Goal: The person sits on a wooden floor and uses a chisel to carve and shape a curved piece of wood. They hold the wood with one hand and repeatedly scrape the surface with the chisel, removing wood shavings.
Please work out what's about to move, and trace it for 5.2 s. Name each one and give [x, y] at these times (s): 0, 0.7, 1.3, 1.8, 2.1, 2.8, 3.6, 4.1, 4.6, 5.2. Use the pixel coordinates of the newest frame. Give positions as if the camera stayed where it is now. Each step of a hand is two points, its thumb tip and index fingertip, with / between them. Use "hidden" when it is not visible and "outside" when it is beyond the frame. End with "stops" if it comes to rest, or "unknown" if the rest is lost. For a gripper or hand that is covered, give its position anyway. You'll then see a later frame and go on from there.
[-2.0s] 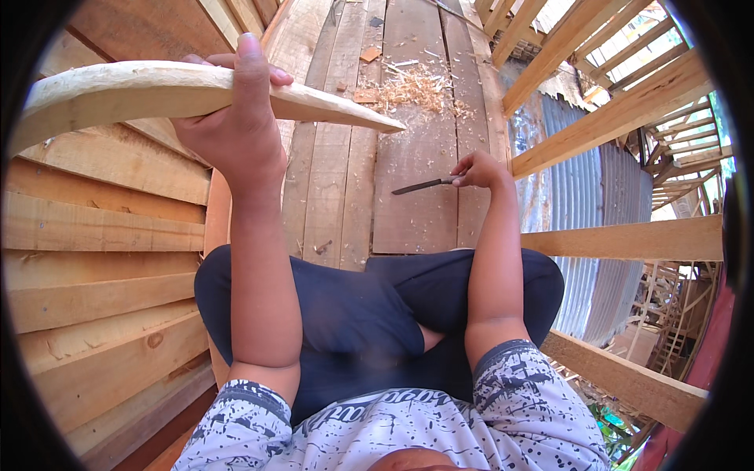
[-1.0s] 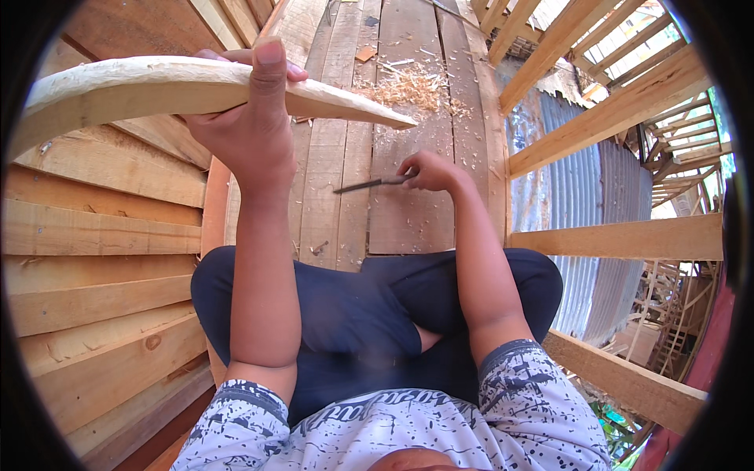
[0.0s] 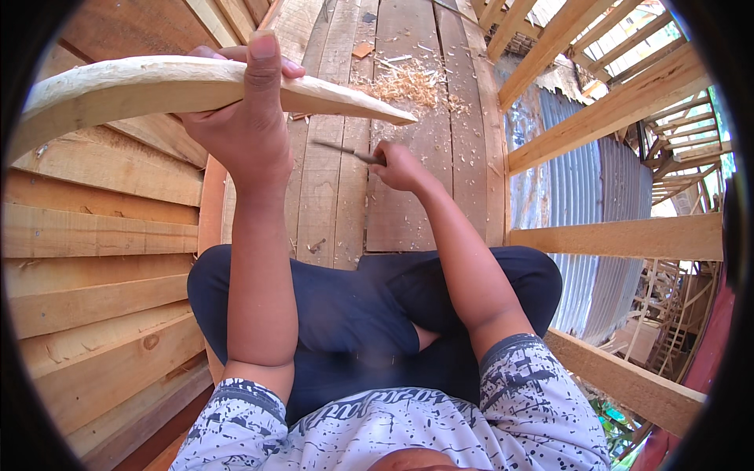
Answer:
long curved piece of pale wood: [212, 86] [206, 86] [209, 82] [213, 77] [220, 82] [225, 85] [225, 85] [226, 88] [228, 89] [244, 97]
knife-like chisel with dark handle: [352, 153] [416, 141] [439, 146] [469, 149] [461, 185] [456, 201] [444, 179] [443, 134] [439, 152] [429, 143]
left hand: [270, 39]/[243, 79] [269, 42]/[237, 72] [287, 42]/[251, 72] [301, 39]/[259, 72] [295, 39]/[274, 63] [285, 45]/[251, 70] [285, 43]/[252, 73] [286, 43]/[253, 75] [287, 48]/[254, 65] [301, 65]/[267, 60]
right hand: [371, 171]/[376, 162] [436, 158]/[441, 148] [460, 164]/[465, 155] [497, 155]/[496, 144] [478, 180]/[474, 170] [476, 181]/[469, 171] [464, 173]/[462, 162] [462, 152]/[461, 140] [461, 161]/[459, 151] [453, 152]/[454, 143]

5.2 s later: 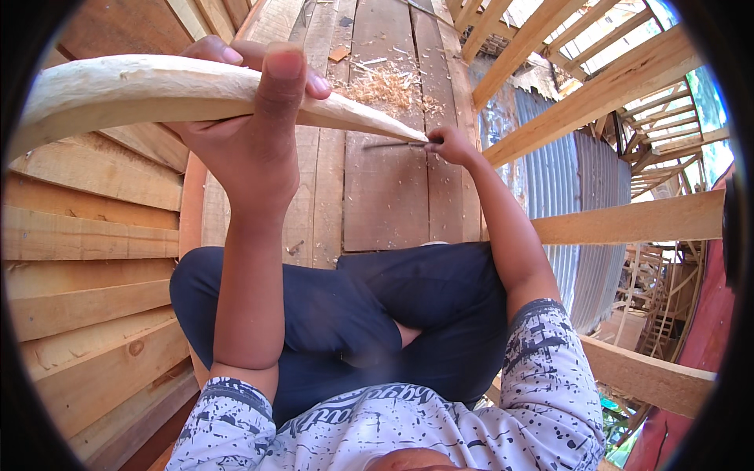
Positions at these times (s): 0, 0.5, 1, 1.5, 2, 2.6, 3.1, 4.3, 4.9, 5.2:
long curved piece of pale wood: [224, 92] [233, 95] [220, 115] [212, 117] [197, 121] [200, 119] [200, 119] [193, 115] stops
knife-like chisel with dark handle: [404, 144] [432, 137] [431, 108] [453, 137] [420, 140] [443, 165] [438, 132] [431, 144] [430, 134] [418, 145]
left hand: [277, 61]/[246, 57] [295, 68]/[258, 62] [274, 64]/[243, 58] [261, 101]/[247, 48] [243, 104]/[236, 50] [245, 104]/[241, 46] [243, 105]/[236, 51] stops
right hand: [427, 152]/[428, 143] [425, 151]/[423, 144] [439, 125]/[440, 131] [409, 141]/[429, 146] [389, 157]/[424, 155] [400, 156]/[434, 159] [405, 146]/[426, 137] [404, 148]/[436, 144] [395, 150]/[424, 141] [397, 148]/[415, 151]

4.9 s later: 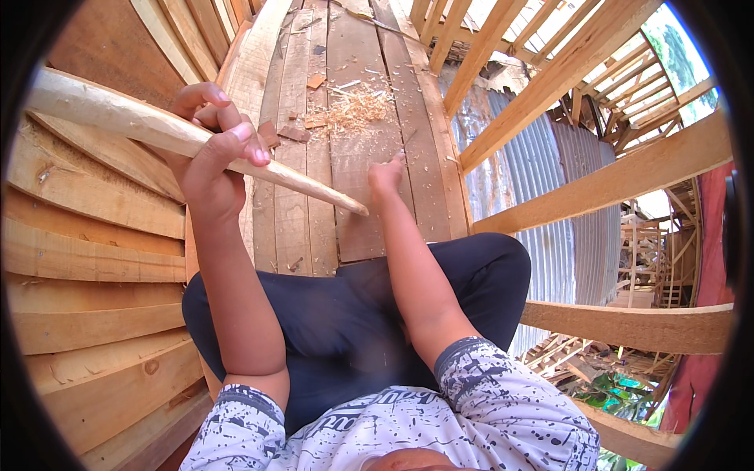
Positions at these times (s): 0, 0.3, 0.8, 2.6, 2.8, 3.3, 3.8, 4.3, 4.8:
long curved piece of pale wood: [197, 141] [195, 141] [186, 146] [203, 158] stops
knife-like chisel with dark handle: [403, 147] [393, 159] [353, 160] [400, 147] [401, 135] [418, 153] [428, 179] [431, 165] [438, 179]
left hand: [238, 131]/[227, 92] [235, 132]/[226, 94] [234, 138]/[225, 96] [221, 141]/[213, 102] stops
right hand: [373, 167]/[398, 155] [374, 165]/[391, 165] [345, 173]/[349, 176] [422, 153]/[420, 149] [421, 146]/[424, 140] [441, 156]/[441, 149] [448, 173]/[450, 170] [448, 158]/[455, 159] [455, 172]/[459, 172]

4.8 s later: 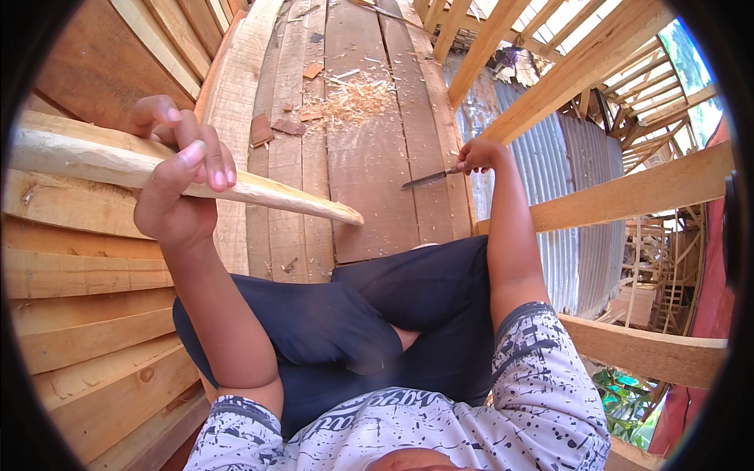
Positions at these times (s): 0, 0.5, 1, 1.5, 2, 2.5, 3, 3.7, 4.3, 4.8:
knife-like chisel with dark handle: [441, 175] [446, 174] [438, 176] [422, 120] [408, 162] [410, 127] [373, 141] [364, 142] [333, 161] [341, 158]
right hand: [459, 169]/[463, 169] [464, 171]/[469, 175] [456, 175]/[459, 183] [435, 130]/[436, 137] [430, 160]/[431, 159] [426, 140]/[428, 137] [396, 154]/[392, 148] [387, 154]/[381, 148] [369, 163]/[362, 157] [370, 163]/[366, 158]

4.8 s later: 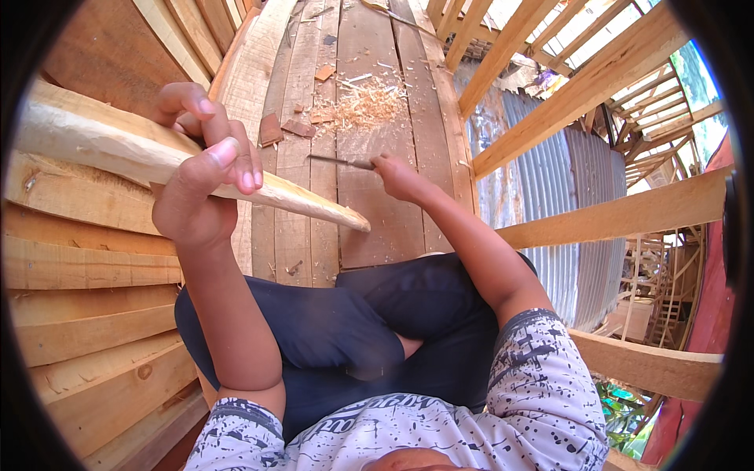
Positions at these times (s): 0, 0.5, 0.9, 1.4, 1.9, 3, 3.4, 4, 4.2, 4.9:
knife-like chisel with dark handle: [349, 162] [374, 145] [376, 140] [361, 160] [372, 140] [454, 129] [439, 141] [437, 85] [431, 85] [360, 118]
right hand: [378, 169]/[374, 164] [403, 157]/[394, 151] [408, 150]/[399, 143] [400, 156]/[391, 150] [403, 152]/[396, 146] [468, 156]/[473, 153] [456, 161]/[459, 158] [438, 102]/[442, 107] [434, 103]/[432, 110] [371, 151]/[382, 146]

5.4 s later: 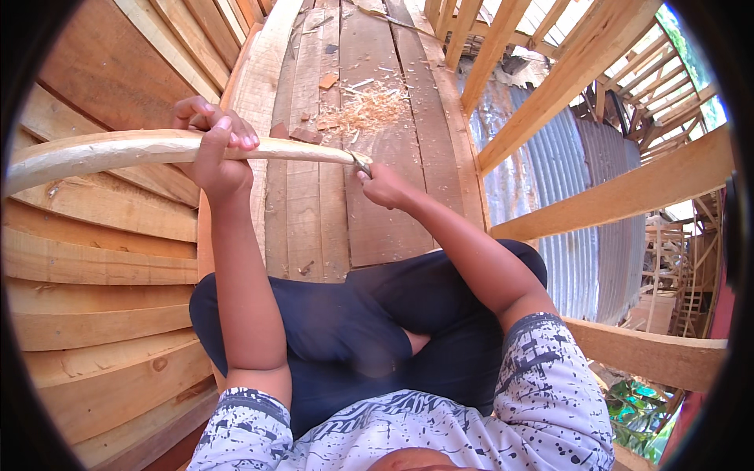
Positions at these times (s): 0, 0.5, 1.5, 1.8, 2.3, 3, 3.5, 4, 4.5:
long curved piece of pale wood: [194, 145] [199, 145] [198, 147] [199, 143] [194, 149] [199, 145] [200, 140] [197, 134] [190, 130]
knife-like chisel with dark handle: [358, 164] [324, 147] [351, 155] [355, 152] [344, 154] [371, 158] [354, 148] [334, 144] [310, 126]
left hand: [223, 120]/[211, 108] [229, 125]/[207, 126] [217, 126]/[198, 129] [221, 124]/[202, 127] [219, 127]/[200, 133] [216, 116]/[200, 126] [211, 111]/[200, 122] [209, 101]/[191, 114] [212, 99]/[182, 111]
right hand: [352, 169]/[362, 182] [350, 162]/[357, 183] [358, 163]/[369, 184] [364, 165]/[368, 183] [356, 163]/[365, 177] [373, 168]/[383, 189] [363, 159]/[370, 183] [338, 144]/[349, 164] [334, 146]/[342, 163]

